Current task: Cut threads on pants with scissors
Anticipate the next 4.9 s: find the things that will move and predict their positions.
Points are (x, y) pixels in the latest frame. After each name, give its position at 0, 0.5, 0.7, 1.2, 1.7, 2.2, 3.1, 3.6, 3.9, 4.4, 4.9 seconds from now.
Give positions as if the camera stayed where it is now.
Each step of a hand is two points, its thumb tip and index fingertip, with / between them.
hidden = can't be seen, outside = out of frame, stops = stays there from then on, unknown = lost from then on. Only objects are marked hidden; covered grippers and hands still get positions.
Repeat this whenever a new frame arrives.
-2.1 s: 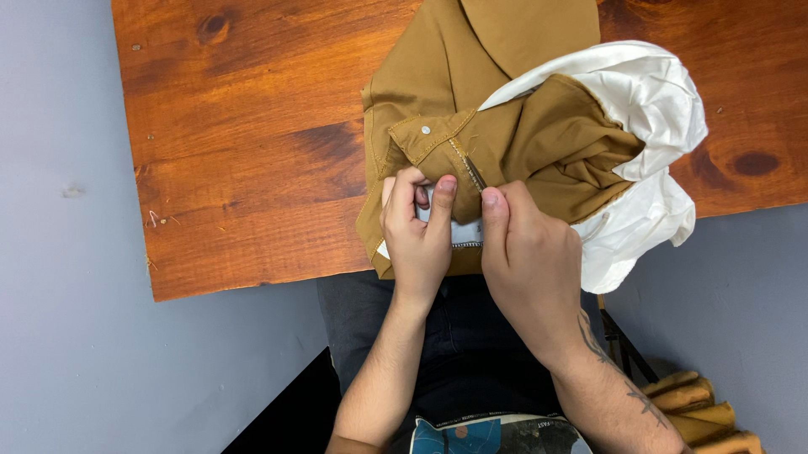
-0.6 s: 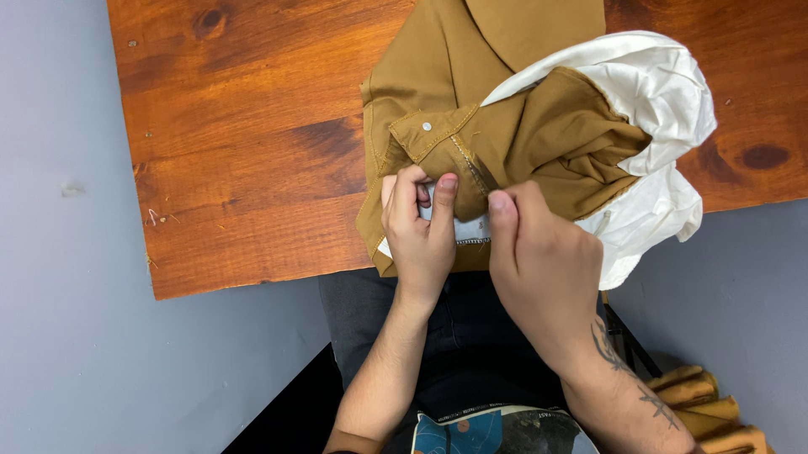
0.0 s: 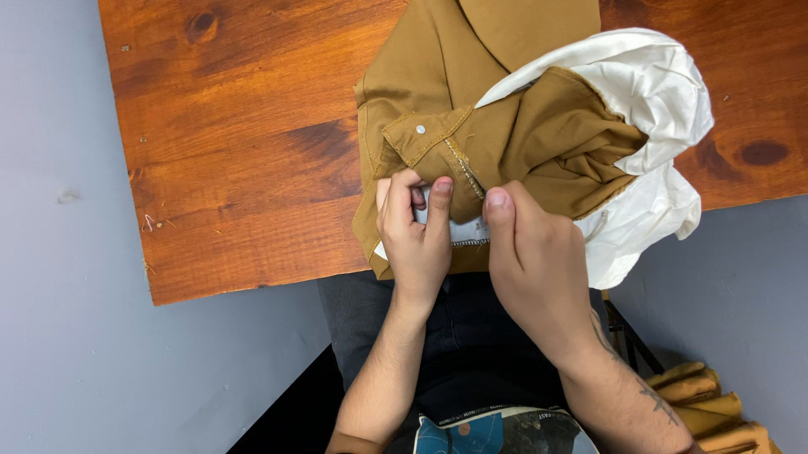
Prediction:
tan pants with white pockets: (524, 141) (523, 140) (522, 141) (522, 140) (522, 141) (524, 139) (525, 136) (531, 134) (518, 124) stops
blue-handled thread snips: (478, 189) (481, 186) (485, 185) (484, 183) (481, 183) (482, 182) (510, 187) (493, 170) (476, 157) (460, 146) (460, 150)
left hand: (443, 179)/(431, 190) (445, 179)/(433, 189) (446, 180)/(433, 189) (446, 181)/(433, 188) (447, 180)/(432, 189) (447, 179)/(433, 187) (479, 154)/(460, 117) (454, 123)/(430, 129) (454, 112)/(432, 119) (464, 110)/(435, 118) (294, 98)/(304, 113)
right hand: (500, 189)/(491, 225) (502, 189)/(491, 229) (505, 189)/(493, 229) (501, 183)/(494, 230) (498, 186)/(491, 227) (503, 186)/(496, 227) (533, 195)/(514, 227) (512, 182)/(515, 217) (490, 159)/(513, 202) (472, 155)/(504, 182) (472, 163)/(505, 190)

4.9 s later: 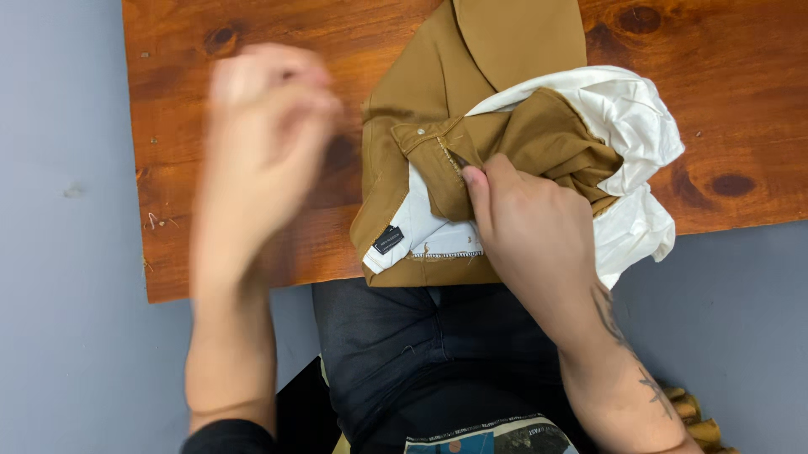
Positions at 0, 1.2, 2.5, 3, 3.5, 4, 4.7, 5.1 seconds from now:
tan pants with white pockets: (511, 141) (538, 148) (524, 153) (520, 152) (513, 160) (516, 146) (496, 149) (485, 155)
blue-handled thread snips: (461, 164) (509, 204) (487, 194) (482, 190) (787, 284) (516, 191) (551, 141) (537, 147)
left hand: (316, 107)/(323, 121) (485, 166)/(464, 167) (476, 155)/(448, 158) (464, 152)/(454, 158) (159, 233)/(127, 209) (472, 210)/(485, 177) (514, 211)/(466, 172) (486, 201)/(469, 198)
right hand: (471, 176)/(500, 203) (511, 225)/(526, 226) (480, 209)/(506, 221) (482, 201)/(503, 224) (794, 291)/(735, 284) (494, 209)/(495, 171) (507, 159)/(512, 168) (500, 160)/(509, 180)

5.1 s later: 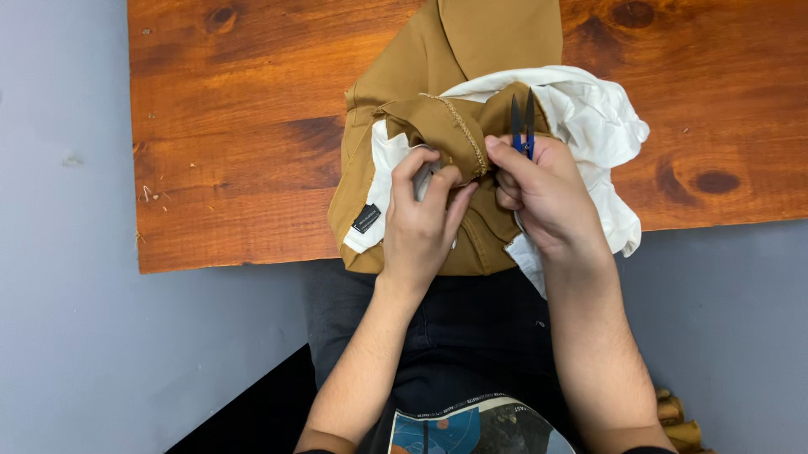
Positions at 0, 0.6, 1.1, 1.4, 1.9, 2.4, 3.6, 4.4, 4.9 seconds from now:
tan pants with white pockets: (473, 139) (485, 145) (492, 137) (490, 132) (493, 149) (470, 146) (468, 136) (464, 141) (447, 142)
blue-handled thread snips: (523, 131) (530, 195) (506, 180) (542, 152) (560, 243) (589, 271) (523, 267) (452, 204) (445, 207)
left hand: (469, 183)/(452, 177) (341, 141)/(354, 144) (407, 155)/(427, 116) (396, 67)/(400, 31) (403, 249)/(407, 227) (386, 230)/(382, 202) (385, 225)/(407, 205) (304, 184)/(327, 171) (285, 178)/(306, 157)
right hand: (486, 143)/(494, 163) (481, 198)/(484, 207) (470, 186)/(480, 184) (498, 151)/(521, 164) (525, 243)/(529, 244) (551, 262)/(543, 279) (513, 255)/(505, 229) (425, 223)/(444, 211) (411, 215)/(412, 217)

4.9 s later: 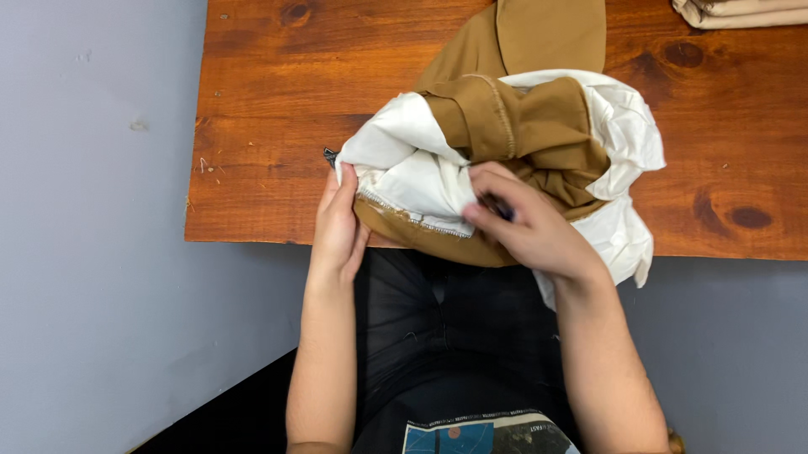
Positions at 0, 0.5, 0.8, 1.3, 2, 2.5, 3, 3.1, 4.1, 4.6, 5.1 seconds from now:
tan pants with white pockets: (508, 149) (503, 155) (491, 160) (486, 175) (473, 165) (484, 162) (495, 155) (494, 157) (488, 163) (477, 175) (477, 175)
blue-handled thread snips: (500, 208) (447, 346) (471, 286) (471, 296) (530, 236) (515, 113) (462, 193) (462, 188) (506, 152) (537, 311) (425, 242)
left hand: (348, 166)/(365, 150) (323, 231)/(367, 240) (364, 262)/(371, 253) (335, 273)/(350, 267) (387, 221)/(383, 203) (437, 221)/(404, 204) (421, 210)/(407, 224) (417, 213)/(404, 228) (416, 211)/(411, 215) (395, 236)/(401, 234) (397, 240)/(400, 246)
right hand: (466, 212)/(466, 215) (406, 332)/(408, 320) (422, 287)/(447, 292) (442, 284)/(434, 263) (489, 200)/(488, 204) (474, 108)/(468, 130) (439, 219)/(445, 151) (433, 210)/(435, 165) (464, 141)/(457, 163) (515, 304)/(518, 324) (431, 228)/(440, 271)

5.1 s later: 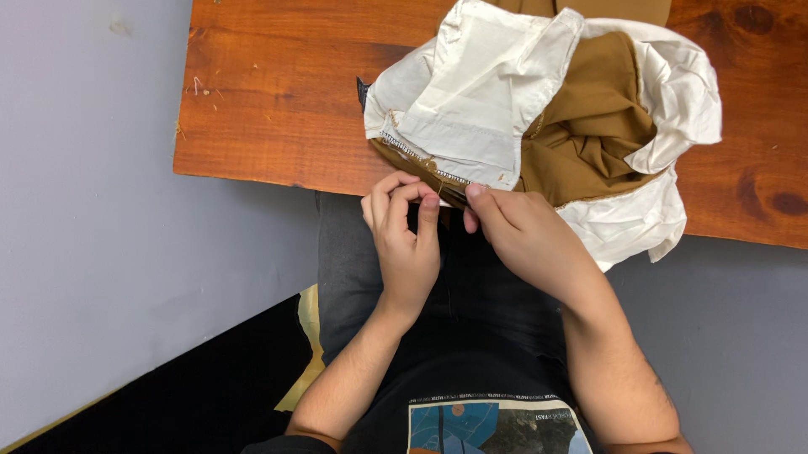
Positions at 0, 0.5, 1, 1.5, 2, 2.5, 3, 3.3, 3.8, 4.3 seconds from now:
blue-handled thread snips: (462, 198) (458, 196) (491, 207) (502, 125) (481, 140) (527, 157) (437, 198) (420, 192) stops
left hand: (435, 191)/(434, 200) (436, 198)/(438, 208) (259, 193)/(224, 193) (427, 163)/(428, 152) (426, 159)/(424, 154) (424, 184)/(408, 186) (413, 191)/(412, 199) stops
right hand: (471, 182)/(474, 231) (466, 184)/(480, 224) (495, 199)/(506, 243) (445, 151)/(488, 139) (454, 159)/(485, 178) (497, 162)/(508, 184) (448, 180)/(458, 237) (431, 174)/(447, 228) (426, 175)/(444, 225) (426, 172)/(433, 225)

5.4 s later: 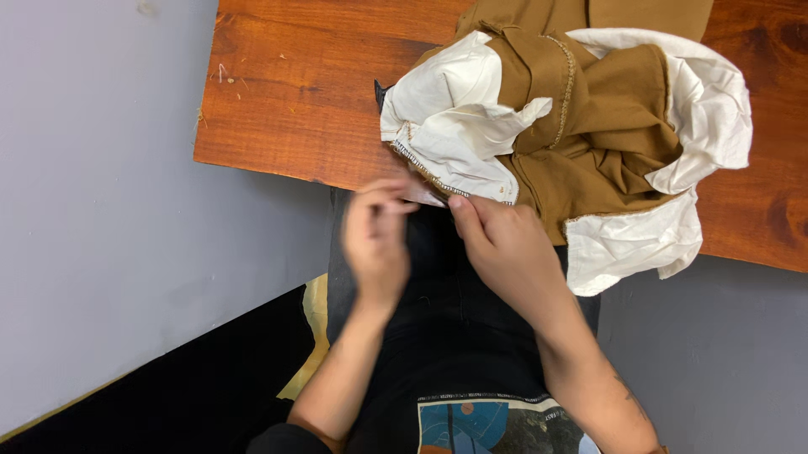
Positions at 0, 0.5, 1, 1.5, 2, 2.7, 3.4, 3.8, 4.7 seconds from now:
tan pants with white pockets: (571, 132) (571, 132) (571, 132) (571, 132) (571, 132) (575, 130) (581, 131) (584, 129) (587, 137)
blue-handled thread snips: (444, 201) (462, 226) (466, 217) (409, 165) (425, 180) (484, 126) (495, 149) (509, 139) (465, 208)
left hand: (381, 199)/(390, 210) (275, 214)/(247, 198) (398, 158)/(392, 159) (391, 155)/(386, 156) (324, 152)/(322, 160) (437, 166)/(417, 157) (447, 164)/(437, 160) (447, 171)/(443, 158) (423, 167)/(417, 175)
right hand: (458, 197)/(468, 242) (482, 222)/(484, 266) (482, 211)/(476, 260) (420, 150)/(426, 207) (435, 179)/(441, 227) (459, 127)/(466, 130) (471, 151)/(503, 184) (480, 140)/(516, 176) (490, 187)/(467, 239)

